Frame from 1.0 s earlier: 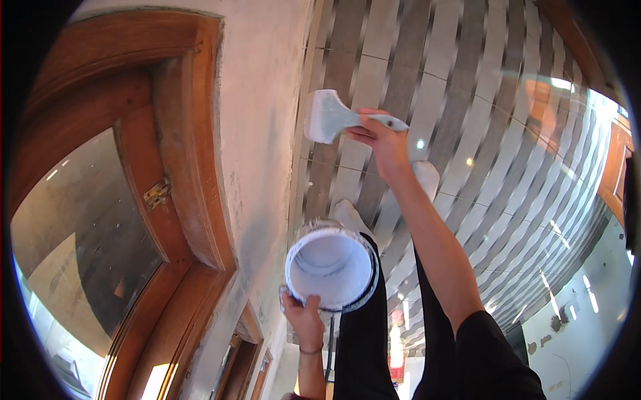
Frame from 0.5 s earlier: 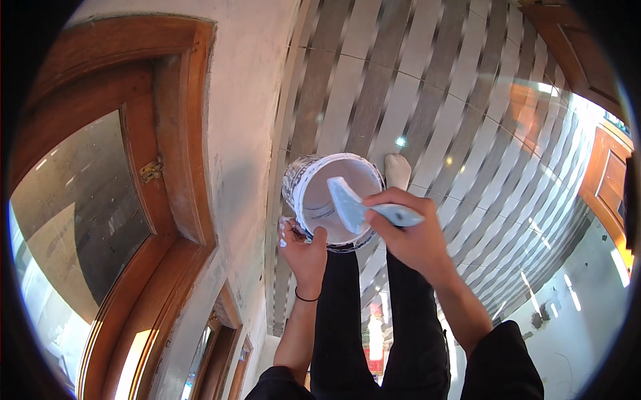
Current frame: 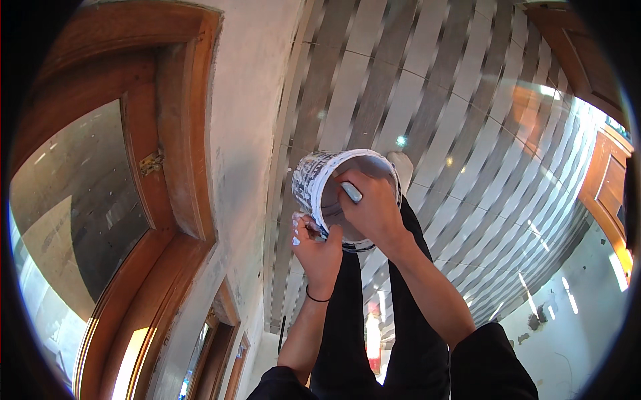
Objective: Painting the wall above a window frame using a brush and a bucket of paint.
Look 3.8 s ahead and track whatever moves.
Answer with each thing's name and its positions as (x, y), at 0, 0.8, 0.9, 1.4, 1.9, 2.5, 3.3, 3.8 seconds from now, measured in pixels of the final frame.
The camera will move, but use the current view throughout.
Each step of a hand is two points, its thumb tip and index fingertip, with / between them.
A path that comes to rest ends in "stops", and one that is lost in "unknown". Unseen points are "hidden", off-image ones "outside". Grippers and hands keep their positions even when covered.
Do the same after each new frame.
light blue paintbrush: (350, 191) (353, 172) (356, 160) (332, 110) (271, 66) (273, 67) (281, 55) (293, 52)
white paint bucket: (340, 196) (325, 163) (323, 159) (309, 136) (312, 176) (327, 213) (339, 211) (339, 201)
left hand: (333, 228)/(316, 223) (304, 189)/(289, 184) (303, 184)/(289, 178) (297, 155)/(283, 148) (297, 200)/(284, 192) (318, 240)/(302, 231) (328, 234)/(314, 227) (327, 227)/(312, 219)
right hand: (342, 191)/(342, 182) (371, 188)/(365, 179) (378, 170)/(374, 160) (368, 101)/(358, 100) (294, 56)/(291, 54) (278, 64)/(277, 60) (311, 53)/(300, 44) (300, 51)/(296, 47)

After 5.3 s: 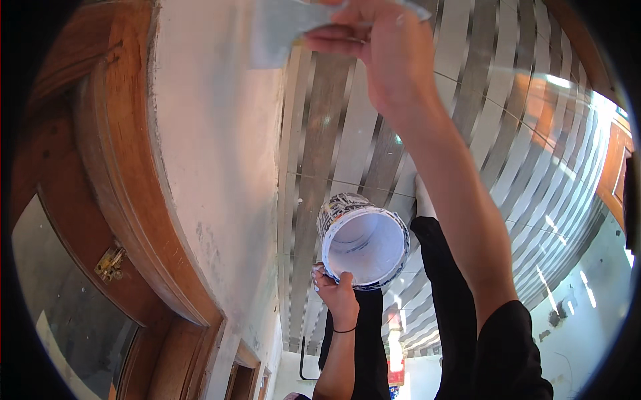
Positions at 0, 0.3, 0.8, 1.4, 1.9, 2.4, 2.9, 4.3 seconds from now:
light blue paintbrush: (306, 18) (293, 72) (319, 69) (275, 109) (290, 91) (303, 87) (238, 62) (239, 212)
white paint bucket: (363, 242) (360, 242) (354, 242) (349, 244) (353, 245) (353, 252) (347, 260) (350, 266)
left hand: (348, 273)/(331, 263) (347, 273)/(329, 266) (341, 274)/(323, 263) (338, 274)/(321, 264) (340, 274)/(322, 266) (341, 279)/(323, 275) (338, 288)/(321, 280) (348, 286)/(334, 287)
right hand: (345, 5)/(324, 0) (305, 75)/(298, 69) (349, 76)/(341, 64) (307, 117)/(295, 104) (320, 89)/(311, 80) (312, 79)/(306, 72) (256, 32)/(241, 35) (260, 212)/(242, 193)

